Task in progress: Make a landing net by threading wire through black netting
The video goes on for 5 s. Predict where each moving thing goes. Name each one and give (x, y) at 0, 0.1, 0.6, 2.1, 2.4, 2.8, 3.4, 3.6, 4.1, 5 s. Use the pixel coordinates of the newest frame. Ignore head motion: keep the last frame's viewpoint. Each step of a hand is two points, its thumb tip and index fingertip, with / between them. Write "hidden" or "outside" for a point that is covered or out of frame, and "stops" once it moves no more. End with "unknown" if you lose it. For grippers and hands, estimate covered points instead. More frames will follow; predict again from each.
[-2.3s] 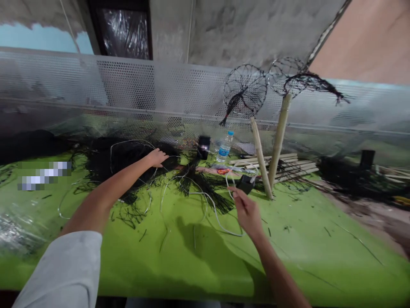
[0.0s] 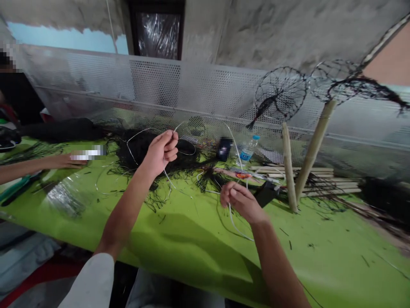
thin silver wire: (215, 120) (213, 127) (218, 169) (223, 168) (226, 174) (237, 169) (236, 164) (237, 169) (227, 171) (224, 177)
left hand: (175, 131)/(178, 139) (179, 136)/(181, 143) (184, 159)/(189, 153) (191, 151)/(190, 161) (200, 154)/(197, 162) (209, 165)/(214, 164) (200, 161)/(207, 166) (194, 166)/(200, 173) (191, 165)/(199, 163) (188, 165)/(190, 173)
right hand: (229, 188)/(229, 194) (220, 186)/(222, 197) (185, 210)/(188, 226) (195, 199)/(205, 213) (186, 208)/(193, 220) (190, 200)/(190, 215) (186, 209)/(185, 212) (181, 214)/(179, 213) (184, 203)/(191, 216) (183, 210)/(187, 220)

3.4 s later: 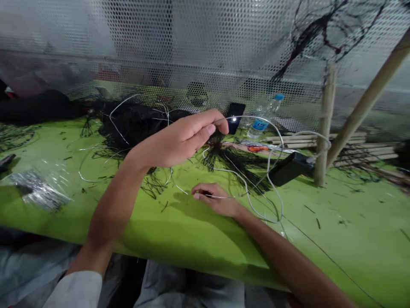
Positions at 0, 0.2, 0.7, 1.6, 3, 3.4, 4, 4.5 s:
thin silver wire: (272, 127) (275, 134) (257, 139) (251, 150) (245, 92) (259, 109) (285, 102) (324, 97)
left hand: (216, 126)/(226, 134) (207, 135)/(215, 145) (202, 131)/(215, 127) (196, 133)/(199, 146) (261, 180)/(268, 152) (268, 208)/(266, 208) (271, 199)/(279, 173) (251, 112)/(222, 141)
right hand: (193, 194)/(192, 197) (187, 200)/(184, 198) (191, 188)/(200, 201) (189, 196)/(195, 207) unknown

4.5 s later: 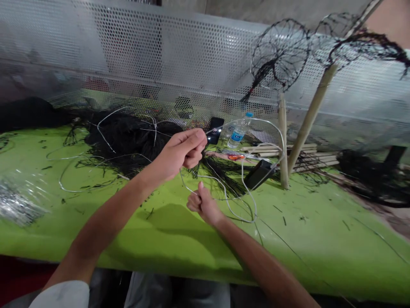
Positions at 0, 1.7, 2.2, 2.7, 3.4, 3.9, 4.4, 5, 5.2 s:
thin silver wire: (263, 121) (183, 203) stops
bundle of black netting: (218, 171) (218, 171) (218, 171) (211, 164) (222, 125) (242, 91) (323, 84) (220, 138) (214, 154)
left hand: (212, 130)/(195, 150) (188, 191)/(189, 174) (186, 197)/(187, 184) (186, 199)/(188, 187) (205, 163)/(204, 150) (208, 109)/(201, 103) (142, 91)/(138, 89) (201, 136)/(200, 126) (202, 159)/(200, 151)

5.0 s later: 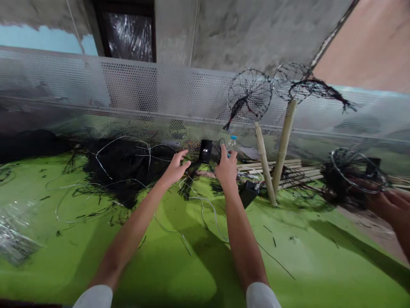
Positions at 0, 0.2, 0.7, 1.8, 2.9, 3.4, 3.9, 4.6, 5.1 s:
black netting piece: hidden hidden hidden (212, 84) (208, 188) (178, 176) (182, 175) (184, 154) (181, 148)
bundle of black netting: (202, 167) (200, 177) (208, 186) stops
left hand: (189, 161)/(189, 152) (193, 180)/(191, 173) (194, 188)/(194, 181) (199, 193)/(199, 185) (188, 199)/(197, 152) (159, 147)/(160, 152) (150, 144)/(145, 143) (127, 138)/(118, 140) (60, 125)/(57, 148)
right hand: (217, 162)/(222, 146) (207, 174)/(211, 165) (177, 171)/(178, 167) (229, 73)/(227, 72) (200, 96)/(198, 122) (225, 142)/(207, 148) (238, 145)/(232, 144) (272, 138)/(270, 139) (304, 143)/(296, 143)

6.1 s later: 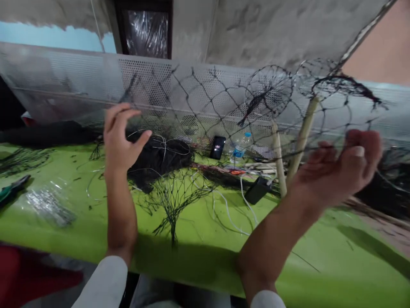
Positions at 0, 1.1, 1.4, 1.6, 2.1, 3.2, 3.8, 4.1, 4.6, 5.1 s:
black netting piece: (195, 137) (181, 169) (183, 186) (191, 197) (187, 197) (181, 209) (183, 209) (185, 210) (185, 207) (188, 205)
left hand: (152, 134)/(143, 115) (157, 147)/(146, 147) (130, 131)/(125, 128) (184, 154)/(182, 126) (184, 140)/(186, 144) (222, 162)/(214, 172) (220, 168)/(223, 170) (218, 177)/(221, 162) (212, 165)/(209, 167) (205, 156)/(210, 148)
right hand: (346, 147)/(362, 134) (214, 148)/(221, 147) (187, 154)/(196, 152) (179, 157)/(191, 139) (189, 155)/(196, 142) (218, 154)/(219, 160) (229, 157)/(230, 153) (238, 154)/(241, 152) (214, 160)/(217, 164) (210, 159)/(218, 167)

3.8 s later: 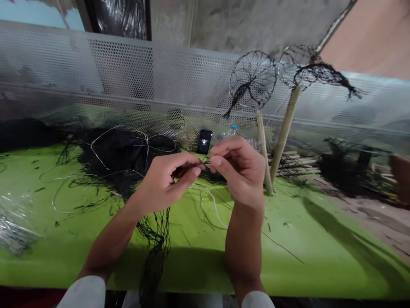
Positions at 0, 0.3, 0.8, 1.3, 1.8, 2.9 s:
black netting piece: (157, 227) (158, 229) (160, 224) (163, 220) (164, 218) (164, 228)
left hand: (201, 170)/(205, 172) (200, 181)/(203, 163) (192, 167)/(190, 169) (184, 157)/(188, 147) (176, 146)/(174, 138) (193, 167)/(194, 171)
right hand: (211, 158)/(212, 153) (221, 153)/(224, 150) (193, 163)/(198, 166) (189, 161)/(199, 169) (188, 157)/(191, 166) (205, 162)/(204, 168)

